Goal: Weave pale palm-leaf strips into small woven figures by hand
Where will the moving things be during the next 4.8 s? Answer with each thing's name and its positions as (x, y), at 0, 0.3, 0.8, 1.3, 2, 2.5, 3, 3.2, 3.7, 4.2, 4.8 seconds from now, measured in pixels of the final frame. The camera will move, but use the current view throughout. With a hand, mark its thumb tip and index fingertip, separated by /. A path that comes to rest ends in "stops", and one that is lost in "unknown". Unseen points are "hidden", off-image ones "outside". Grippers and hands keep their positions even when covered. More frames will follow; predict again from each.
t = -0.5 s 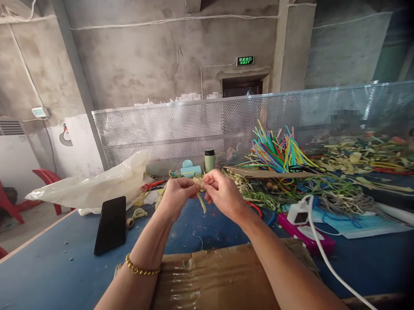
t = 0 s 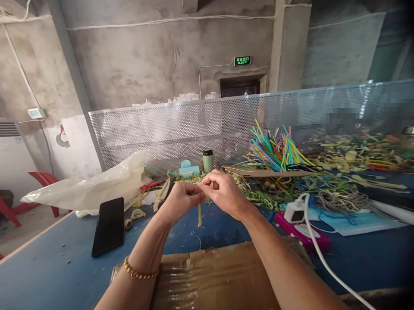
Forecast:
pale palm-leaf strip weaving: (201, 191) (206, 192) (200, 187) (200, 189) (199, 186) (203, 189) (203, 192) (204, 192) (203, 181) (204, 182) (206, 188)
left hand: (207, 198)/(204, 204) (211, 199)/(209, 200) (204, 190)/(203, 194) (204, 190)/(201, 196) (203, 188)/(200, 192) (207, 194)/(204, 199) (211, 198)/(203, 206) (210, 198)/(204, 205) (205, 180)/(202, 187) (210, 184)/(205, 192) (214, 194)/(209, 200)
right hand: (202, 184)/(203, 189) (204, 175)/(203, 180) (206, 186)/(210, 199) (206, 188)/(205, 193) (200, 187)/(202, 188) (203, 180)/(207, 191) (202, 185)/(206, 192) (202, 180)/(205, 189) (203, 176)/(205, 181) (207, 178)/(208, 183) (204, 184)/(204, 187)

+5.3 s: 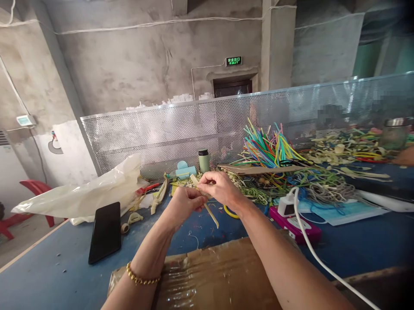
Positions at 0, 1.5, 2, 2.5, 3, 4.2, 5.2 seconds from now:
pale palm-leaf strip weaving: (201, 190) (191, 177) (186, 179) (197, 182) (199, 184) (199, 187) (194, 183)
left hand: (210, 198)/(206, 206) (197, 180)/(195, 181) (187, 176)/(185, 175) (204, 184)/(204, 187) (206, 185)/(204, 194) (209, 196)/(204, 202) (198, 187)/(195, 191)
right hand: (199, 186)/(201, 190) (192, 186)/(196, 196) (190, 188)/(194, 197) (196, 178)/(199, 184) (199, 179)/(204, 186) (196, 185)/(200, 190) (196, 187)/(198, 192)

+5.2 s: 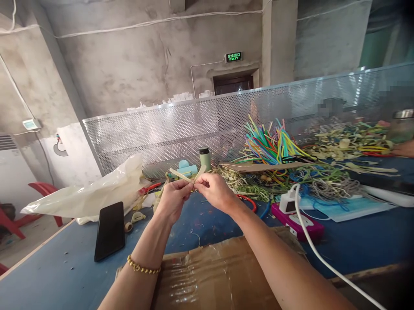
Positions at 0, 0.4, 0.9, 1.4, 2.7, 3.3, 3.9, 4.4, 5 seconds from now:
left hand: (198, 185)/(195, 190) (196, 185)/(191, 191) (197, 181)/(192, 190) (201, 183)/(196, 192) (195, 184)/(190, 169) (198, 185)/(197, 175) (195, 183)/(195, 194) (196, 187)/(200, 190) (199, 189)/(199, 198)
right hand: (196, 185)/(198, 191) (197, 186)/(199, 195) (199, 180)/(200, 185) (198, 179)/(199, 184) (192, 183)/(193, 185) (191, 178)/(194, 182) (200, 174)/(202, 176) (201, 180)/(201, 186) (198, 183)/(199, 190)

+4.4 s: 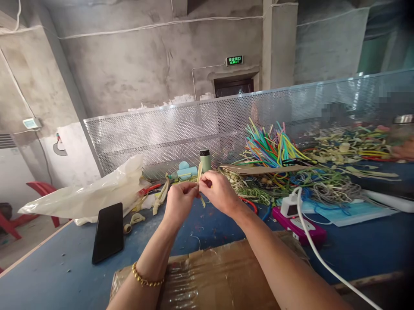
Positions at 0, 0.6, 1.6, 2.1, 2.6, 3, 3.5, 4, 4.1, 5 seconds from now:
pale palm-leaf strip weaving: (199, 183) (198, 185) (196, 187) (197, 192) (197, 195) (197, 194) (197, 193) (201, 194) (202, 194) (199, 188)
left hand: (198, 189)/(202, 193) (201, 192)/(200, 200) (201, 189)/(200, 194) (204, 191)/(200, 200) (203, 191)/(200, 200) (205, 193)/(200, 202) (205, 196)/(202, 204) (206, 199)/(207, 204) (206, 199)/(208, 203) (204, 200)/(205, 200)
right hand: (202, 182)/(203, 188) (199, 186)/(200, 192) (198, 182)/(202, 189) (200, 188)/(201, 192) stops

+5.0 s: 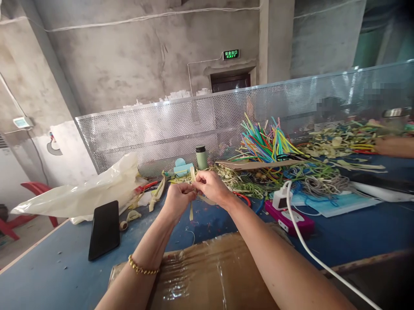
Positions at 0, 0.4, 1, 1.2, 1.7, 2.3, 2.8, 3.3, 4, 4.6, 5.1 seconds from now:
pale palm-leaf strip weaving: (193, 184) (193, 182) (194, 184) (191, 188) (191, 184) (189, 183) (189, 182) (192, 185) (188, 186) (185, 179) (182, 180)
left hand: (199, 196)/(199, 196) (199, 190)/(198, 195) (200, 191)/(199, 196) (195, 188)/(194, 191) (195, 186)/(195, 186) (195, 186)/(192, 189) (192, 185)/(190, 188) (197, 182)/(198, 187) (191, 182)/(192, 184) (189, 179)/(188, 179) (186, 178)/(182, 178)
right hand: (193, 184)/(199, 188) (193, 183)/(199, 186) (194, 183)/(198, 186) (197, 174)/(200, 180) (194, 186)/(196, 191) (193, 185)/(195, 191) (194, 183)/(197, 189) (194, 180)/(197, 185) (199, 171)/(201, 179) (187, 184)/(190, 194) (185, 187)/(189, 197)

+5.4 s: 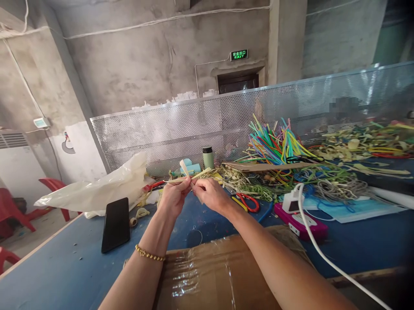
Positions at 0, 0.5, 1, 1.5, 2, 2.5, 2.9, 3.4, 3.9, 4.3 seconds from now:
pale palm-leaf strip weaving: (190, 179) (194, 180) (201, 190) (201, 186) (203, 187) (203, 186) (199, 187) (197, 188) (195, 181) (197, 182)
left hand: (194, 178)/(192, 178) (198, 178)/(197, 179) (207, 196)/(207, 200) (208, 190)/(205, 195) (211, 194)/(206, 202) (209, 192)/(206, 201) (204, 189)/(202, 195) (206, 188)/(199, 197) (198, 184)/(196, 185) (199, 184)/(199, 181)
right hand: (194, 187)/(197, 197) (193, 188)/(196, 197) (202, 187)/(204, 192) (202, 185)/(206, 189) (203, 185)/(210, 188) (202, 183)/(209, 189) (204, 189)/(205, 193) (204, 190)/(206, 194) (211, 163)/(206, 172) (197, 185)/(196, 189)

